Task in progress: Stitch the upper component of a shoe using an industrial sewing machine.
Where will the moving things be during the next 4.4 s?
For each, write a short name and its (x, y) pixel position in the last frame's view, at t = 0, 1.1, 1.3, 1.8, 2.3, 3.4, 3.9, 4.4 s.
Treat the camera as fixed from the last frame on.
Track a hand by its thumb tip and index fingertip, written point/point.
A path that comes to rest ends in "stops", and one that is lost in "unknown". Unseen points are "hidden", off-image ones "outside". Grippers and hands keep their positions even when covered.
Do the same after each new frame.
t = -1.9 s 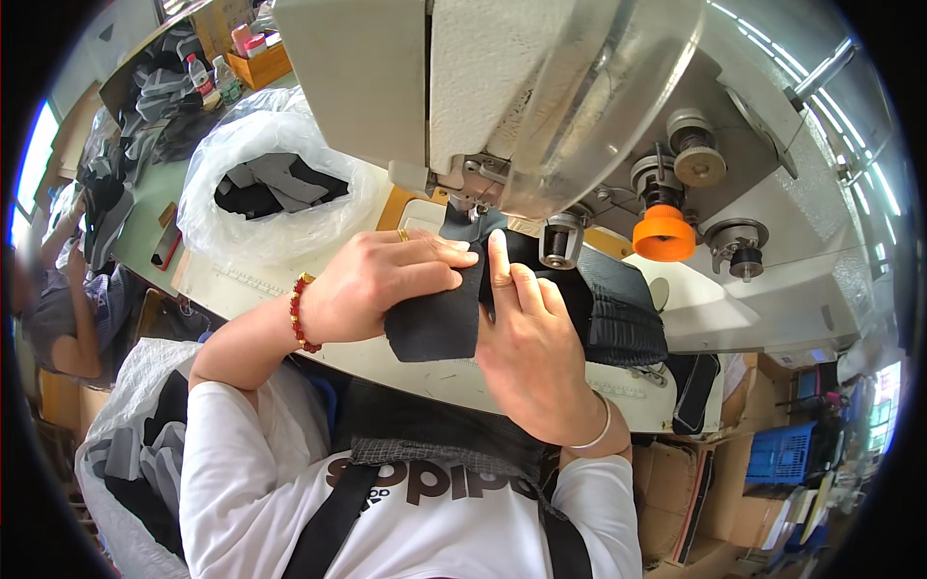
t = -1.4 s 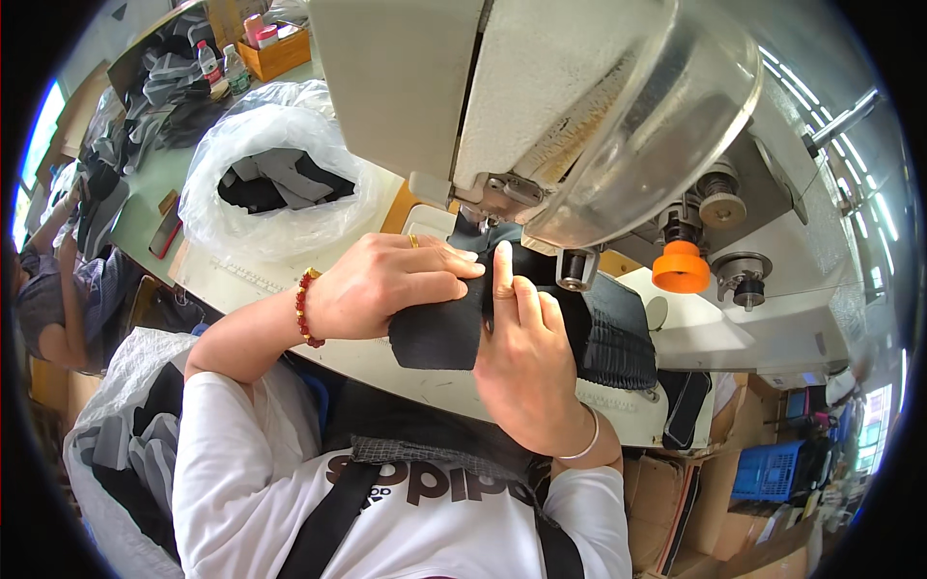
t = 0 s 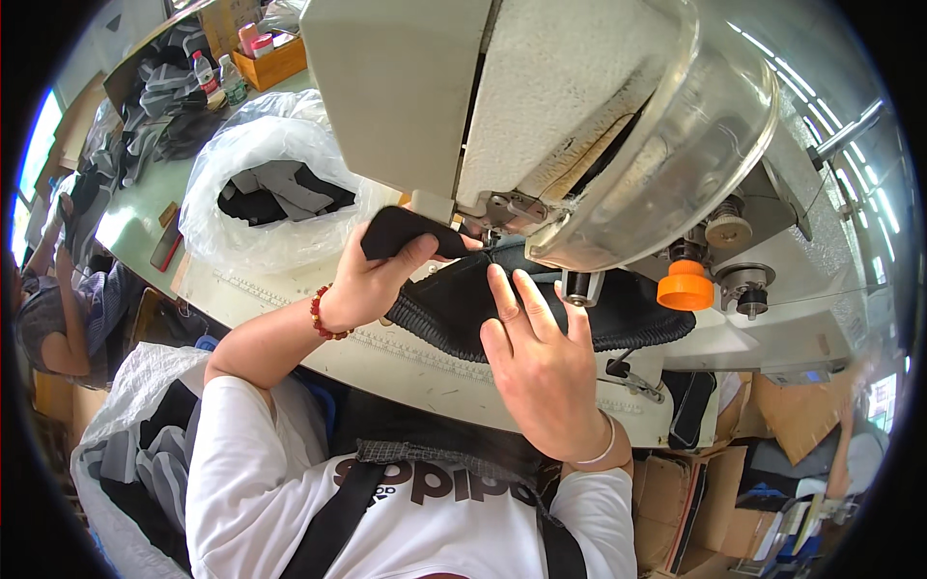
left hand: (434, 243)/(462, 238) (442, 306)/(461, 280) (445, 303)/(465, 279) (440, 244)/(456, 231) (441, 298)/(461, 276) (433, 271)/(459, 254) (430, 300)/(449, 260) (437, 273)/(456, 259)
right hand: (498, 337)/(508, 338) (509, 315)/(514, 319) (506, 324)/(506, 315) (512, 322)/(520, 332) (522, 324)/(527, 327) (507, 318)/(514, 329) (513, 311)/(518, 328) (525, 312)/(511, 296)

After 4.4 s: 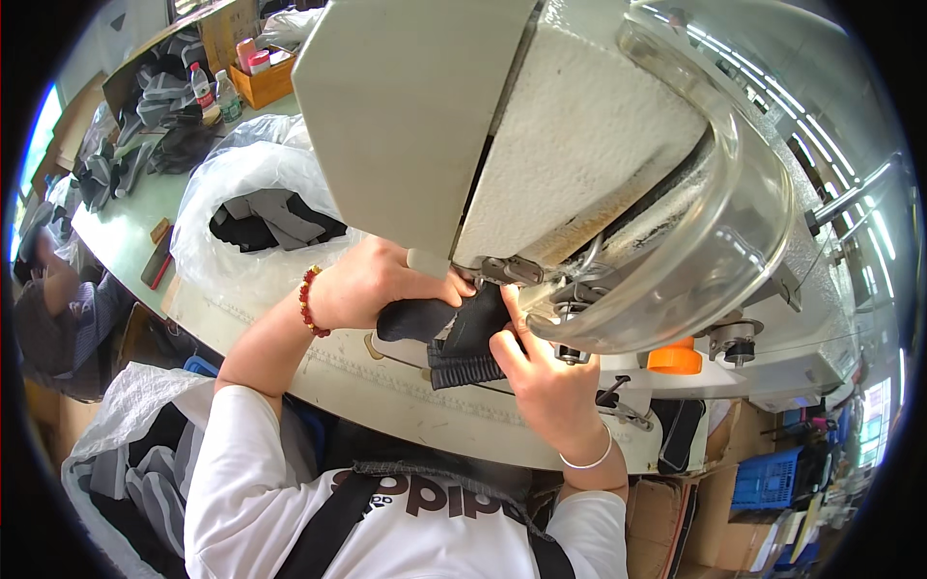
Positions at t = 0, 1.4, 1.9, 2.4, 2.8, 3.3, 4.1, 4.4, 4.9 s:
black and gray fabric shoe upper: (471, 327) (473, 342) (476, 333) (484, 312) (468, 280) (461, 283) (462, 313) stops
left hand: (430, 312)/(448, 300) (430, 345)/(463, 319) (435, 327)/(469, 306) (446, 306)/(447, 285) (526, 343)/(525, 322) (535, 366)/(545, 346) (421, 313)/(444, 307) (425, 337)/(443, 333) (417, 324)/(442, 318)
right hand: (516, 349)/(502, 334) (512, 342)/(498, 318) (533, 328)/(507, 299) (527, 336)/(496, 292) (537, 314)/(502, 280) (512, 337)/(488, 292) (495, 358)/(486, 339) (501, 353)/(491, 333) (506, 355)/(490, 336)

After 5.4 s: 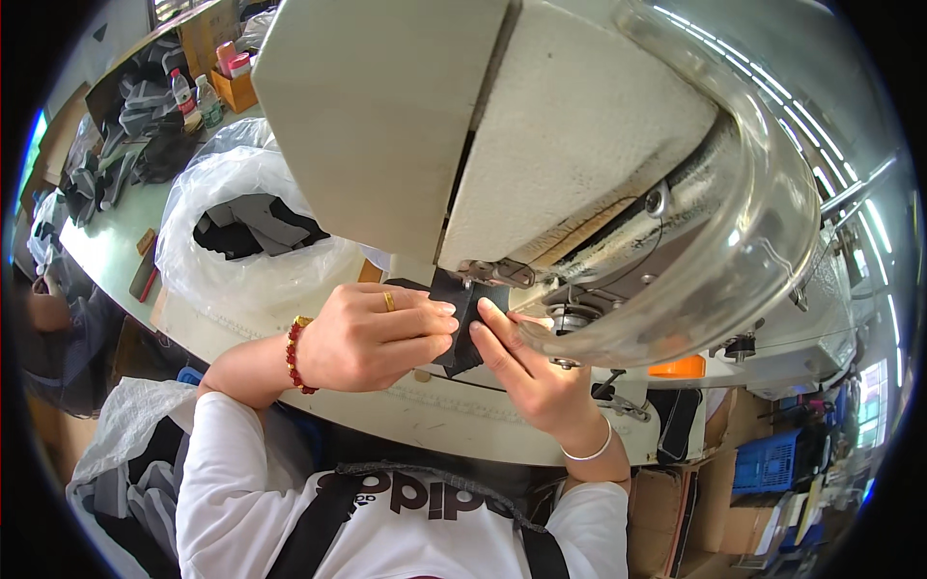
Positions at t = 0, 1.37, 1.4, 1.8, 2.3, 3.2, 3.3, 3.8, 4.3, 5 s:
left hand: (424, 341)/(432, 337) (429, 309)/(450, 298) (430, 309)/(453, 299) (414, 297)/(444, 292) (419, 325)/(439, 323) (422, 331)/(441, 327) (422, 333)/(440, 329) (423, 320)/(447, 314) (425, 313)/(449, 307) (428, 308)/(453, 306)
right hand: (497, 346)/(484, 329) (477, 322)/(474, 309) (479, 319)/(475, 308) (495, 332)/(476, 323) (490, 340)/(479, 327) (484, 341)/(477, 325) (486, 343)/(477, 324) (488, 333)/(480, 299) (497, 335)/(485, 298) (504, 331)/(481, 308)

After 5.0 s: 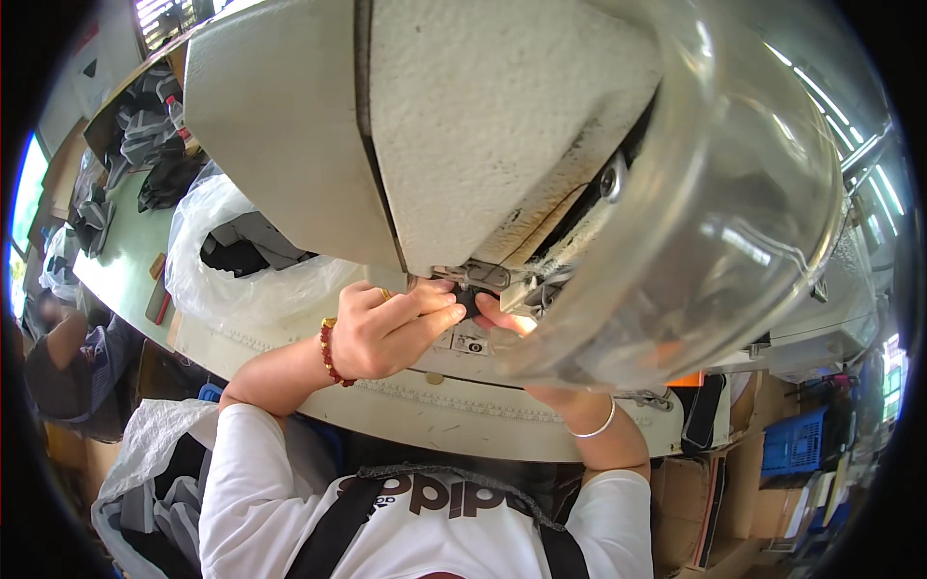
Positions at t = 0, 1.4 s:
right hand: (514, 328)/(489, 306) (524, 312)/(498, 296)

